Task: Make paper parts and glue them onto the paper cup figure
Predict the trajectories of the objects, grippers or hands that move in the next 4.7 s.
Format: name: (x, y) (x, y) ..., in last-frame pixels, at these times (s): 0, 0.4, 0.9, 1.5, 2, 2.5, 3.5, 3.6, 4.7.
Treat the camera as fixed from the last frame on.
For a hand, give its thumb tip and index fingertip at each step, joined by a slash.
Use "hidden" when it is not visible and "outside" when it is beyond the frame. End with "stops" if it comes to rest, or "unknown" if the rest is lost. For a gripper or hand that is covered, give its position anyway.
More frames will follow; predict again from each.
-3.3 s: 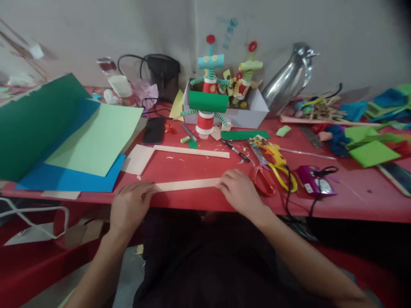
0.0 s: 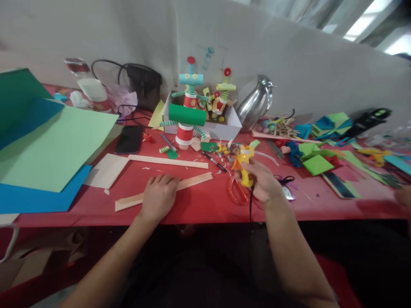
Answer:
peach paper strip: (168, 191) (168, 189) (167, 189) (168, 189) (163, 193) (167, 192) (177, 186) stops
yellow hot glue gun: (243, 160) (239, 183) (226, 182) (215, 186) (185, 196) (149, 207) (179, 198) (179, 197) (215, 182)
left hand: (176, 184)/(179, 180) (160, 187)/(161, 173) (128, 203)/(127, 193) (128, 203)/(127, 196) (120, 207)/(127, 196) (107, 215)/(120, 193) (127, 213)/(134, 199) (129, 214)/(136, 198) (135, 211)/(135, 192)
right hand: (242, 164)/(239, 160) (233, 192)/(235, 188) (224, 189)/(228, 187) (214, 191)/(218, 187) (183, 203)/(189, 196) (145, 218)/(151, 204) (173, 208)/(179, 201) (175, 206)/(181, 201) (211, 186)/(214, 187)

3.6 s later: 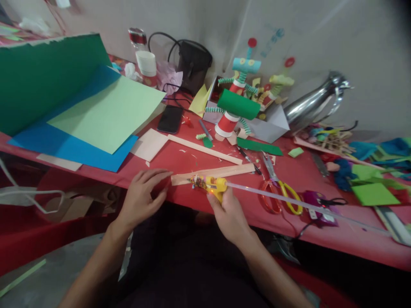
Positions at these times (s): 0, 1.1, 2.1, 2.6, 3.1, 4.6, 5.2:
yellow hot glue gun: (215, 185) (253, 180) (290, 169) stops
left hand: (166, 188)/(172, 174) (170, 186)/(173, 168) (221, 208)/(224, 192) (216, 207)/(216, 190) (215, 204)/(212, 186) (197, 183)/(193, 175) (204, 193)/(209, 178)
right hand: (211, 193)/(214, 189) (250, 183)/(250, 184) (230, 165)/(225, 165) (228, 174)/(220, 175) (225, 177)/(219, 178) (220, 197)/(214, 186) (235, 201)/(232, 193)

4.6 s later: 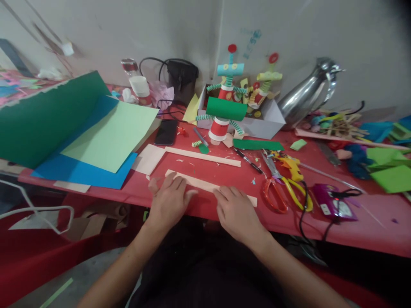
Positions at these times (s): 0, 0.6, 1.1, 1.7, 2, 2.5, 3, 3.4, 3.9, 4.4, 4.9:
peach paper strip: (208, 187) (212, 186) (217, 187) (206, 186) (206, 186) (206, 189) (207, 187) (208, 186) (209, 188) (178, 142) (157, 136)
left hand: (194, 190)/(191, 183) (204, 199)/(207, 184) (197, 189)/(198, 179) (172, 182)/(174, 184) (179, 182)/(178, 182) (171, 192)/(172, 172) (195, 202)/(195, 180) (198, 193)/(200, 184) (181, 178)/(184, 182) (214, 163)/(215, 167) (189, 156)/(185, 156)
right hand: (220, 202)/(213, 191) (235, 205)/(233, 196) (259, 207)/(252, 191) (233, 205)/(227, 195) (233, 206)/(226, 196) (232, 205)/(226, 196) (233, 208)/(226, 195) (248, 204)/(242, 190) (240, 193)/(239, 202) (214, 175)/(215, 185) (234, 161)/(229, 160)

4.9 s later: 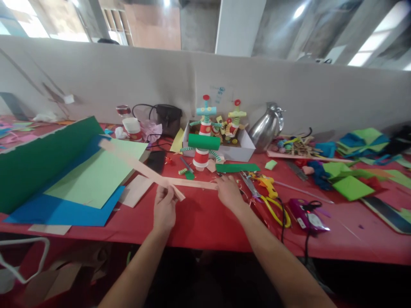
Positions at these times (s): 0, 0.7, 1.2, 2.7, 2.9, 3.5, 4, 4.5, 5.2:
peach paper strip: (146, 171) (171, 144) (188, 143) (208, 139) (211, 138) (201, 144) (219, 144) (226, 150) (232, 176)
peach paper strip: (191, 183) (129, 200) (124, 207) (158, 176) (157, 175) (154, 175) (159, 173) (162, 171) (163, 167)
left hand: (175, 186)/(172, 186) (184, 179)/(183, 175) (194, 195)/(191, 178) (200, 182)/(200, 181) (199, 182)/(200, 181) (196, 179)/(195, 181) (202, 185)/(203, 186) (205, 188)/(206, 190) (208, 198)/(206, 196)
right hand: (219, 186)/(215, 184) (192, 186)/(195, 189) (192, 189)/(197, 192) (204, 185)/(204, 183) (204, 184)/(204, 183) (208, 185)/(209, 178) (206, 187)/(208, 190) (212, 191)/(213, 190) (280, 193)/(278, 188)

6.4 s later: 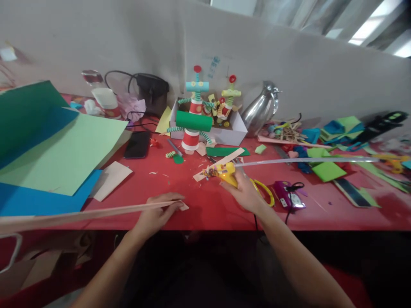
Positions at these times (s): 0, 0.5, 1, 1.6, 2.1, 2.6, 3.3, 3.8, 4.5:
peach paper strip: (220, 163) (220, 163) (220, 163) (220, 163) (220, 163) (223, 161) (225, 141) stops
peach paper strip: (96, 213) (122, 250) (143, 255) (109, 227) (130, 159) (151, 153) (155, 151) (162, 154) (164, 154)
yellow hot glue gun: (225, 173) (218, 176) (217, 176) (255, 160) (263, 167) stops
left hand: (180, 202)/(186, 203) (184, 206)/(190, 202) (186, 208)/(193, 202) (179, 202)/(184, 200) (181, 198)/(183, 197) (188, 162)/(184, 160) (186, 161)/(184, 159) (196, 169)/(193, 168) (198, 170)/(195, 170)
right hand: (221, 182)/(223, 171) (217, 184)/(218, 173) (216, 183)/(216, 171) (251, 166)/(251, 168) (231, 169)/(231, 172) (205, 172)/(205, 175) (203, 165)/(203, 166) stops

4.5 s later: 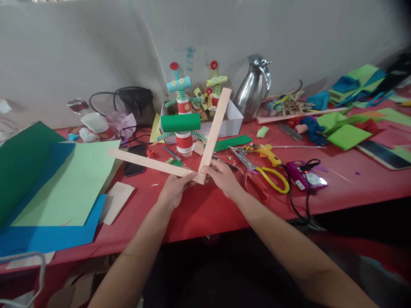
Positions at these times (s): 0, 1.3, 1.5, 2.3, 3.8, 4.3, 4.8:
peach paper strip: (215, 134) (213, 126) (210, 126) (206, 126) (194, 228) stops
peach paper strip: (157, 165) (152, 166) (148, 167) (150, 170) (147, 169) (152, 169) (151, 169)
right hand: (203, 167)/(201, 168) (201, 175)/(202, 171) (201, 174)/(201, 173) (199, 175)/(196, 174) (199, 173)/(202, 173) (200, 170)/(203, 173) (200, 171)/(202, 177)

